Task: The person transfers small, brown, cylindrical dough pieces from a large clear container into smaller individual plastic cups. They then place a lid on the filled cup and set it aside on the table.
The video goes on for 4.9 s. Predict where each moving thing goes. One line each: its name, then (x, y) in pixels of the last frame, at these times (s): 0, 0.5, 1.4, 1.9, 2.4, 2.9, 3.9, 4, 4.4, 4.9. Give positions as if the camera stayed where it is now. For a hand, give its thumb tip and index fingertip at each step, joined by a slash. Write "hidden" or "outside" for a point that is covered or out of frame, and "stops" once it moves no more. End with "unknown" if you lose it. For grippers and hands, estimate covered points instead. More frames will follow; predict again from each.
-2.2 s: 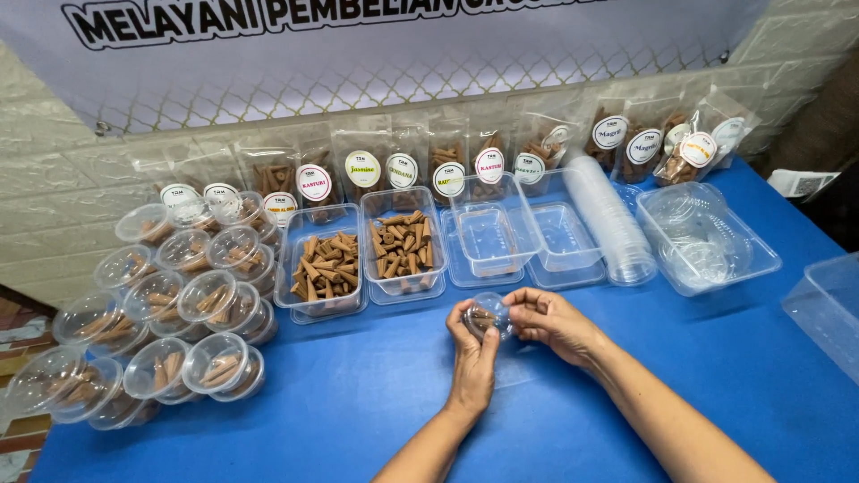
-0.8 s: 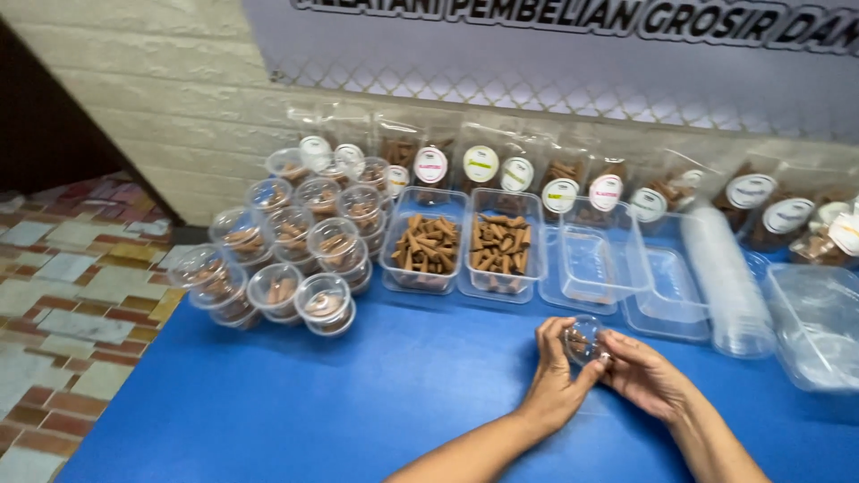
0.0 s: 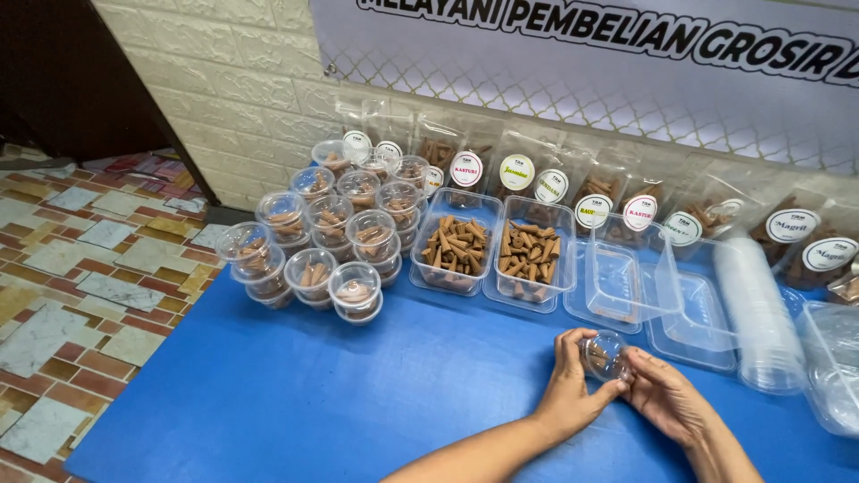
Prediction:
lidded clear cup of brown pieces: (605, 356) (601, 359) (598, 356) (608, 365) (574, 353) (455, 286) (298, 258) (299, 258) (303, 252) (303, 252)
left hand: (622, 385)/(594, 334) (623, 388)/(591, 338) (616, 390)/(590, 332) (625, 400)/(600, 339) (594, 382)/(555, 324) (486, 306)/(428, 274) (328, 255)/(273, 261) (328, 258)/(272, 267) (317, 274)/(277, 273) (433, 299)/(391, 288)
right hand: (631, 355)/(623, 353) (626, 364)/(620, 362) (629, 350)/(620, 351) (643, 349)/(622, 347) (624, 355)/(610, 344) (621, 357)/(610, 345) (619, 356)/(607, 345) (618, 356)/(607, 345) (618, 356)/(608, 346) (609, 363)/(603, 350)

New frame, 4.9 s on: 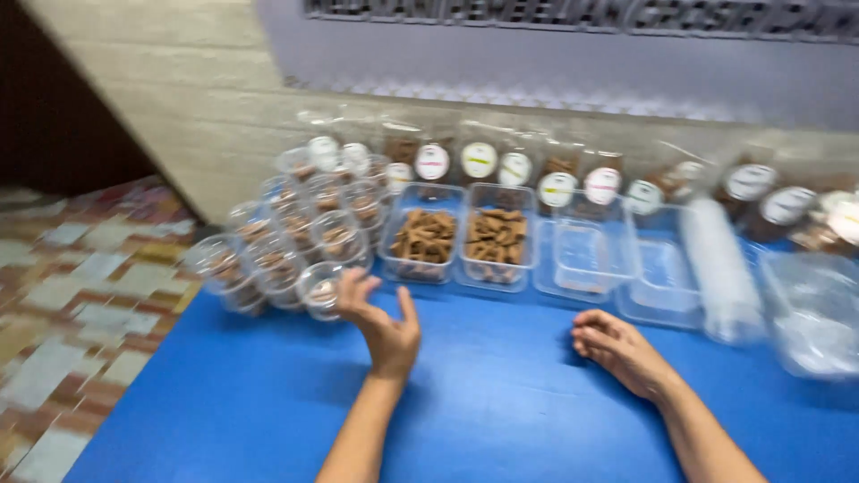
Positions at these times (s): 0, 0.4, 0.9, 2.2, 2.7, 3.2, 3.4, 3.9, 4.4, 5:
open clear plastic cup: hidden hidden hidden (740, 327) (735, 330) (732, 334) (701, 341) (520, 347) (473, 303) (475, 299)
left hand: (396, 291)/(346, 284) (520, 358)/(528, 346) (504, 354)/(510, 341) (505, 357)/(510, 346) (505, 357)/(510, 346) (504, 356)/(509, 347) (508, 361)/(516, 332) (519, 372)/(519, 319) (491, 317)/(469, 285) (491, 316)/(466, 283)
right hand: (582, 334)/(576, 323) (577, 332)/(574, 325) (574, 334)/(569, 329) (729, 317)/(723, 312) (737, 307)/(731, 307) (741, 309)/(742, 312) (713, 314)/(714, 314) (535, 335)/(523, 331) (526, 345)/(518, 322) (488, 246)/(490, 248)

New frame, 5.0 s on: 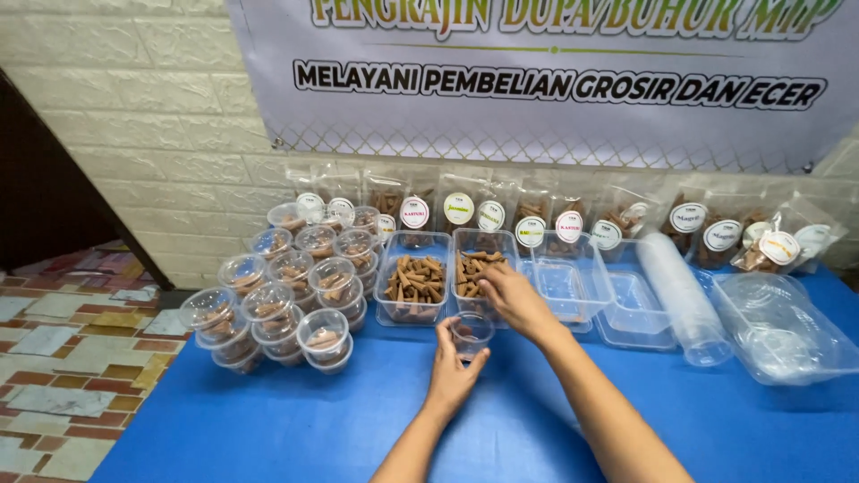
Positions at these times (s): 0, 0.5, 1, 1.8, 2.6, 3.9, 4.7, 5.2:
right hand: (479, 281)/(480, 284) (464, 282)/(472, 296) (479, 284)/(481, 290) (468, 322)/(461, 322) (470, 325)/(467, 330) (471, 284)/(477, 301) (479, 317)/(468, 317) (478, 331)/(471, 334)

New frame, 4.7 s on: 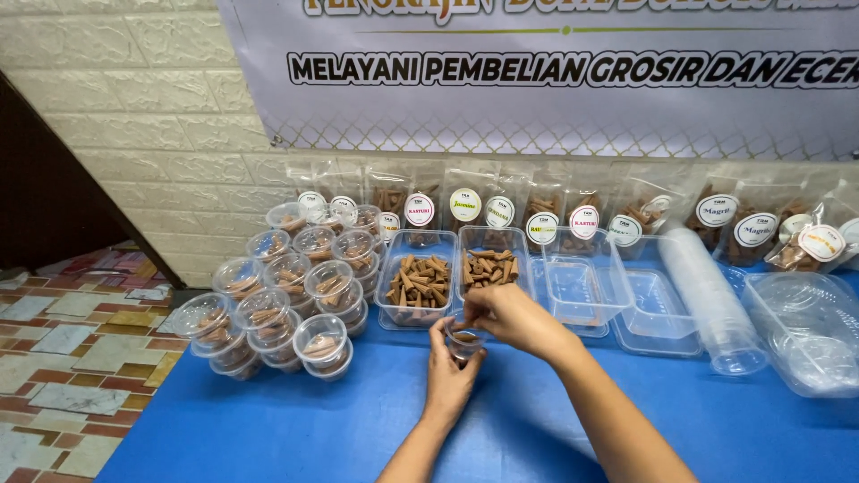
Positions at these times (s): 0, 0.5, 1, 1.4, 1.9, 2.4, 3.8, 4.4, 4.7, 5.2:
small brown dough cone: hidden hidden hidden hidden hidden hidden (487, 276) (463, 326) (466, 337) hidden
right hand: (485, 324)/(473, 324) (484, 338)/(477, 340) (485, 289)/(481, 289) (483, 288)/(494, 297) (475, 291)/(481, 298) (476, 288)/(495, 312) (484, 277)/(485, 281) (470, 328)/(467, 327) (474, 333)/(470, 333) (474, 302)/(471, 301)

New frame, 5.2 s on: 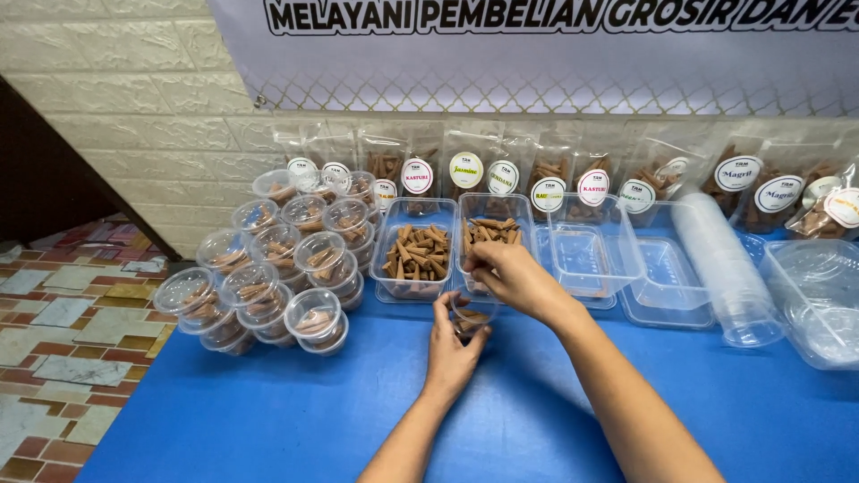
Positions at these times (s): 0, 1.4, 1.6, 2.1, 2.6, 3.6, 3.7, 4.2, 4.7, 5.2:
right hand: (474, 273)/(471, 272) (468, 265)/(477, 287) (468, 263)/(488, 300) (462, 266)/(483, 296) (461, 263)/(473, 284) stops

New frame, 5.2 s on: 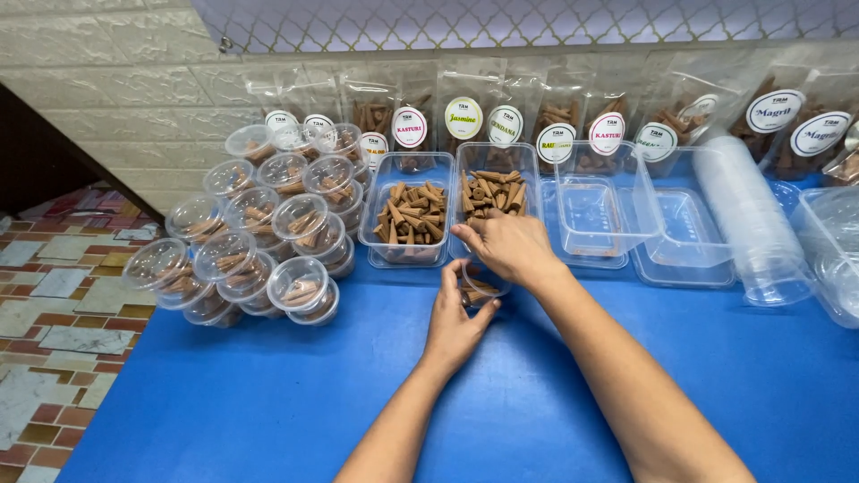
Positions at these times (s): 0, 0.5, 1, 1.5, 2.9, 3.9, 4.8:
right hand: (456, 226)/(475, 242) (458, 227)/(474, 246) (456, 224)/(475, 242) (468, 213)/(492, 247) (486, 268)/(481, 264) (479, 232)/(474, 230) (466, 226)/(470, 227)

